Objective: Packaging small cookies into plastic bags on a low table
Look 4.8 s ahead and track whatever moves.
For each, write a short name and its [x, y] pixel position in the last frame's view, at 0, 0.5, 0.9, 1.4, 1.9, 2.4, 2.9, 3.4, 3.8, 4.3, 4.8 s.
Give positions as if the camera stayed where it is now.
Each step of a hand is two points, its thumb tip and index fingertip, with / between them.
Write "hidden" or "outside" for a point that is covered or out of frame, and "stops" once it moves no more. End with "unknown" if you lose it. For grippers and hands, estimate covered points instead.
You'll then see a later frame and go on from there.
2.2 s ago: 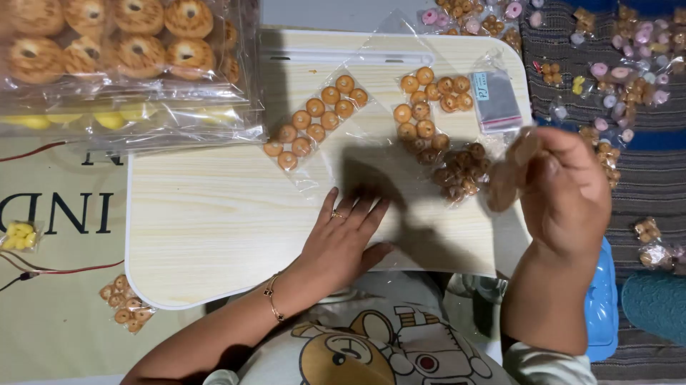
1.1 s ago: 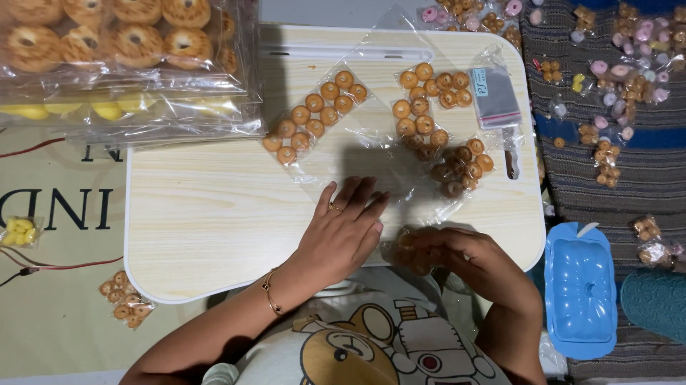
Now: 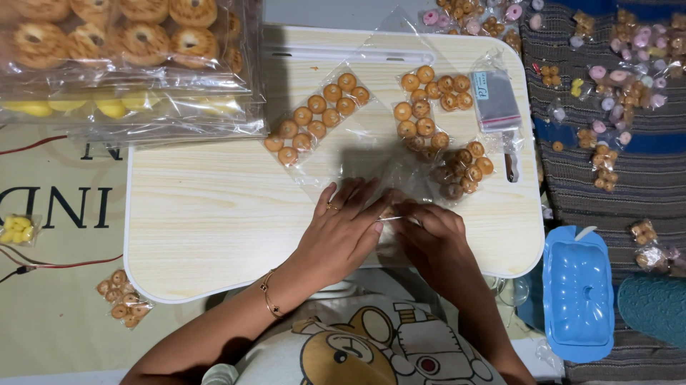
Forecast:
small clear packet of round cookies: [394, 210] [389, 204] [388, 198] [388, 196] [391, 192] [380, 179] [375, 170] [377, 182] [376, 179] [364, 154] [367, 150]
left hand: [379, 226]/[393, 199] [391, 240]/[390, 202] [393, 240]/[389, 200] [393, 241]/[390, 198] [395, 243]/[393, 193] [396, 243]/[394, 192] [392, 240]/[392, 198] [365, 184]/[368, 154] [349, 159]/[357, 124] stops
right hand: [401, 236]/[393, 226] [383, 221]/[392, 222] [378, 232]/[379, 206] [386, 221]/[379, 207] [368, 221]/[385, 195] [376, 222]/[375, 201] [377, 223]/[376, 197] [369, 243]/[367, 199] [369, 238]/[369, 184] [359, 210]/[357, 163] [363, 208]/[355, 169]

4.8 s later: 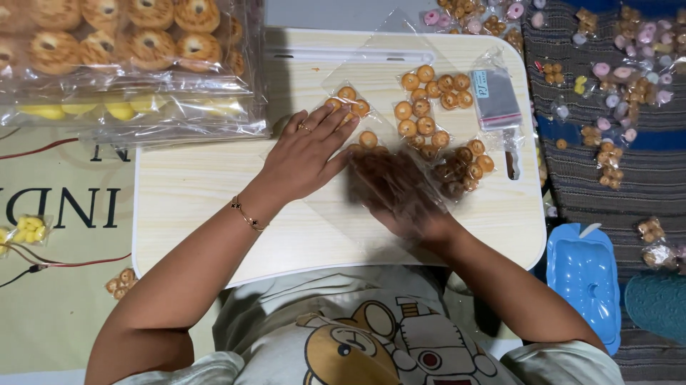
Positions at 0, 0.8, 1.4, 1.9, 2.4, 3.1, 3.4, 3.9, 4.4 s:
small clear packet of round cookies: [368, 149] [370, 141] [370, 138] [373, 134] [373, 131] [371, 130] stops
left hand: [352, 155]/[356, 125] [355, 161]/[363, 126] [354, 161]/[361, 125] [354, 160]/[362, 126] [354, 166]/[361, 127] [353, 167]/[360, 129] [357, 168]/[360, 145] stops
right hand: [365, 206]/[356, 168] [369, 203]/[356, 163] [373, 196]/[362, 155] [373, 202]/[370, 161] [371, 195]/[364, 156] [367, 199]/[369, 152] stops

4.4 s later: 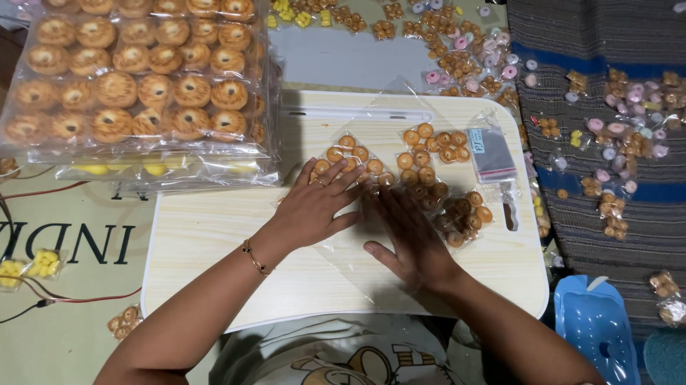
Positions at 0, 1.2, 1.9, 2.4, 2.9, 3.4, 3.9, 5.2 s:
small clear packet of round cookies: [467, 213] [467, 213] [467, 213] [467, 213] [467, 213] [463, 217] [464, 216] [455, 185]
right hand: [365, 246]/[372, 197] [367, 249]/[377, 198] [446, 259]/[431, 260] [464, 184]/[463, 173] [479, 197]/[482, 183] [472, 208]/[484, 191] [464, 211]/[468, 196] [475, 185]/[487, 162]

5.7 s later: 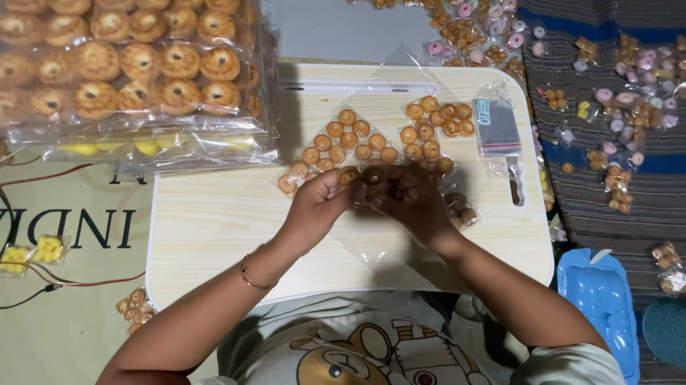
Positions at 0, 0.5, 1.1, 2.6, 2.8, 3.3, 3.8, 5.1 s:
small clear packet of round cookies: [364, 183] [362, 183] [364, 184] [371, 196] stops
right hand: [371, 203]/[377, 174] [378, 193]/[382, 172] [392, 179]/[387, 178] [386, 196]/[385, 183] [387, 196]/[388, 183] [382, 202]/[382, 187] [382, 203]/[380, 192] [381, 199]/[375, 188]

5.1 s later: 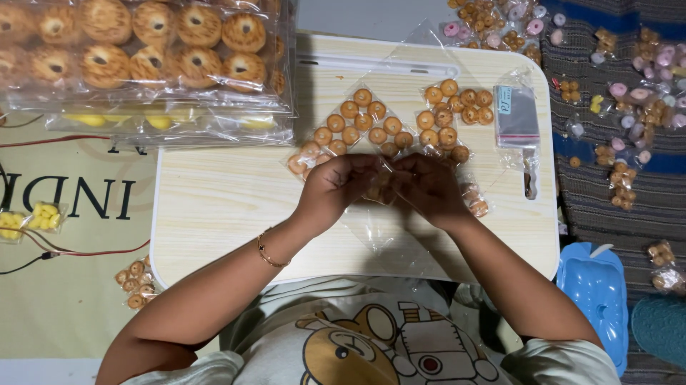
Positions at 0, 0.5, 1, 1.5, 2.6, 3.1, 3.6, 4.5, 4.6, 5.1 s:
small clear packet of round cookies: [381, 182] [386, 185] [391, 185] [387, 182] [389, 175] [472, 115] [556, 191] [426, 240] [418, 232] [374, 197]
left hand: [376, 179]/[377, 159] [374, 183]/[377, 166] [386, 190]/[382, 169] [392, 187]/[390, 177] [373, 179]/[374, 175] [387, 213]/[386, 174] [407, 229]/[414, 186] [416, 232]/[428, 211] [414, 229]/[426, 203] [364, 175]/[355, 132]
right hand: [393, 184]/[388, 171] [400, 184]/[398, 167] [401, 185]/[402, 168] [396, 183]/[396, 164] [392, 183]/[395, 157] [499, 113]/[499, 94] [583, 192]/[599, 159] [419, 241]/[416, 238] [407, 243]/[412, 238] [387, 236]/[374, 196]

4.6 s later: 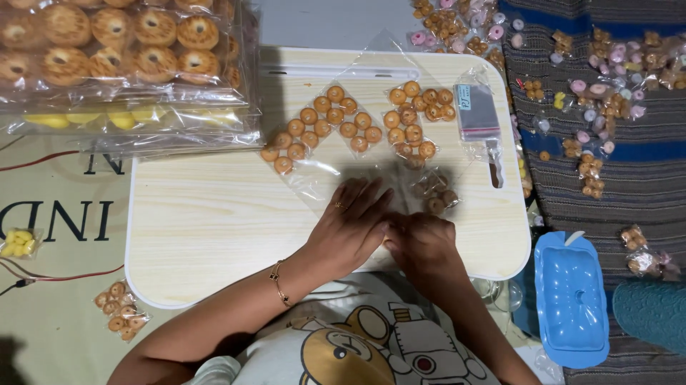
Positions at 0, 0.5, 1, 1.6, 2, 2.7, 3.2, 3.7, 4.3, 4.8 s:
small clear packet of round cookies: [393, 228] [350, 198] [341, 170] [344, 157] [341, 153] [341, 153] [341, 155] [341, 154] [342, 146] [342, 146]
left hand: [386, 223]/[396, 198] [338, 176]/[327, 136] [331, 170]/[328, 133] [336, 173]/[332, 136] [337, 174]/[335, 136] [336, 175]/[335, 136] [335, 175]/[335, 137] [334, 174]/[334, 138] [334, 178]/[332, 136] [335, 181]/[332, 138]
right hand: [383, 239]/[388, 234] [365, 235]/[350, 196] [359, 211]/[342, 182] [357, 184]/[341, 159] [353, 187]/[337, 156] [350, 188]/[351, 138] [342, 179]/[348, 136] [359, 196]/[345, 156] [353, 193]/[338, 152] [373, 196]/[340, 152]

